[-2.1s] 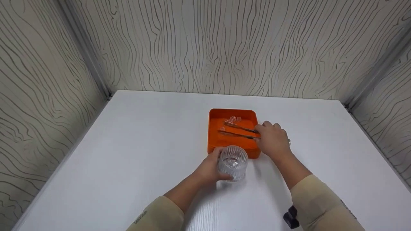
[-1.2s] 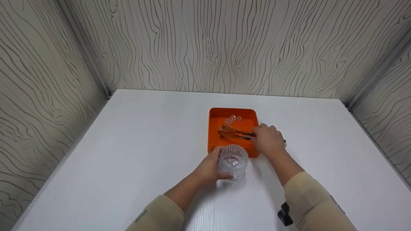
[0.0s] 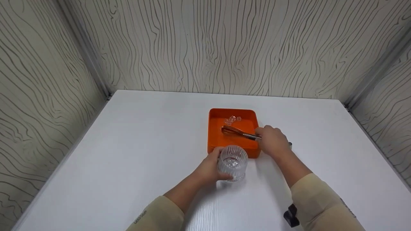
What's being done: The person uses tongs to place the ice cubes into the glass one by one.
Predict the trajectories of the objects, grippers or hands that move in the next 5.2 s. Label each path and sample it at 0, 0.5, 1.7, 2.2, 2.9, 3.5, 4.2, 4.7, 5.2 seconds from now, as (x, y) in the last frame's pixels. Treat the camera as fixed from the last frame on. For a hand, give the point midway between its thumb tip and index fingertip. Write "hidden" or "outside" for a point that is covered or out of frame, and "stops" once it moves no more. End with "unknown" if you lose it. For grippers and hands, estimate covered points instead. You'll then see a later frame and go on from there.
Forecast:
metal tongs: (255, 137) (263, 134) (265, 143) (266, 150) (263, 152) (262, 151) (260, 140) (256, 131) (251, 132)
clear ice cube: (225, 130) (230, 127) (237, 139) (237, 148) hidden hidden hidden hidden hidden
right hand: (261, 144) (269, 142) (283, 153) (284, 160) (281, 161) (280, 159) (275, 150) (266, 141) (257, 139)

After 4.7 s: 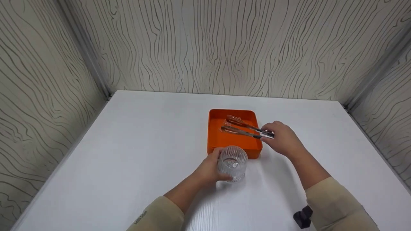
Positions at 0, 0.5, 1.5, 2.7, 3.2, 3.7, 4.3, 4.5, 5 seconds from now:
metal tongs: (256, 132) (251, 133) (246, 135) (257, 132) (260, 130) (260, 136) (262, 148) (261, 151) (260, 152)
clear ice cube: (222, 130) (222, 130) (221, 129) (227, 126) (229, 122) (231, 131) (233, 146) (231, 150) hidden
right hand: (266, 142) (256, 140) (253, 143) (263, 139) (270, 140) (276, 147) (280, 157) (279, 159) (276, 160)

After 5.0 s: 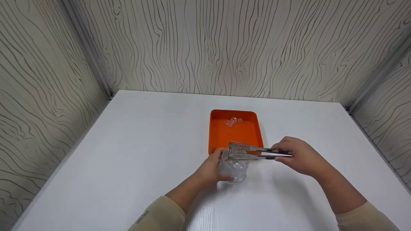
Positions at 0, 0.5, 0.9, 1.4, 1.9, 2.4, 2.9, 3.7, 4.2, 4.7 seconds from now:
metal tongs: (261, 153) (261, 155) (261, 152) (262, 137) (259, 129) (257, 130) (254, 132) (252, 133) stops
right hand: (277, 161) (277, 162) (278, 160) (278, 147) (271, 138) (265, 138) (261, 140) (259, 142) stops

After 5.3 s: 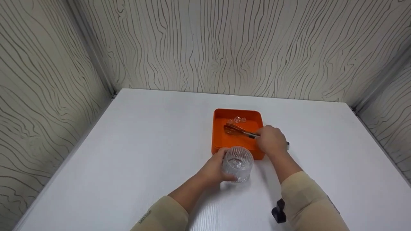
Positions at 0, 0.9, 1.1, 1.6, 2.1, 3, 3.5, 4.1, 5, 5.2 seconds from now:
metal tongs: (255, 136) (266, 134) (267, 134) (266, 136) (265, 144) (264, 156) (265, 158) (266, 144) (266, 129) (265, 128)
clear ice cube: (229, 129) (235, 126) (236, 126) (235, 129) (236, 140) (236, 154) hidden hidden hidden hidden
right hand: (261, 143) (274, 142) (276, 143) (279, 147) (283, 155) (283, 165) (283, 167) (282, 154) (275, 138) (273, 137)

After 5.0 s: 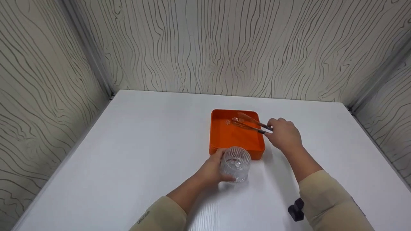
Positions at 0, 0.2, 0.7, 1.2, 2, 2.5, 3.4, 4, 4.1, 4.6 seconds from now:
metal tongs: (263, 129) (262, 129) (258, 128) (256, 129) (258, 130) (262, 130) (270, 132) (273, 143) (273, 146) (272, 151)
clear ice cube: (235, 119) (235, 119) (235, 119) (235, 119) (235, 122) (237, 120) (239, 121) (242, 135) (243, 138) (241, 145)
right hand: (273, 138) (271, 137) (266, 135) (264, 133) (265, 137) (269, 137) (280, 141) (291, 155) (292, 157) (291, 162)

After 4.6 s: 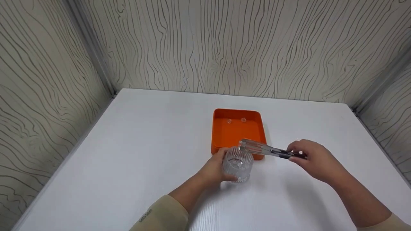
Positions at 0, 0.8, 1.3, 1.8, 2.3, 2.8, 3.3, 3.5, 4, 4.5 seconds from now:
metal tongs: (274, 151) (273, 154) (272, 150) (270, 142) (269, 132) (267, 130) (266, 130) (264, 129) (260, 131) (259, 132)
clear ice cube: (243, 120) (243, 120) (243, 120) (243, 120) (243, 120) (243, 120) (243, 120) (243, 120) (241, 120) (234, 125)
right hand: (293, 163) (291, 165) (289, 161) (287, 154) (280, 143) (275, 140) (274, 138) (273, 137) (268, 137) (266, 139)

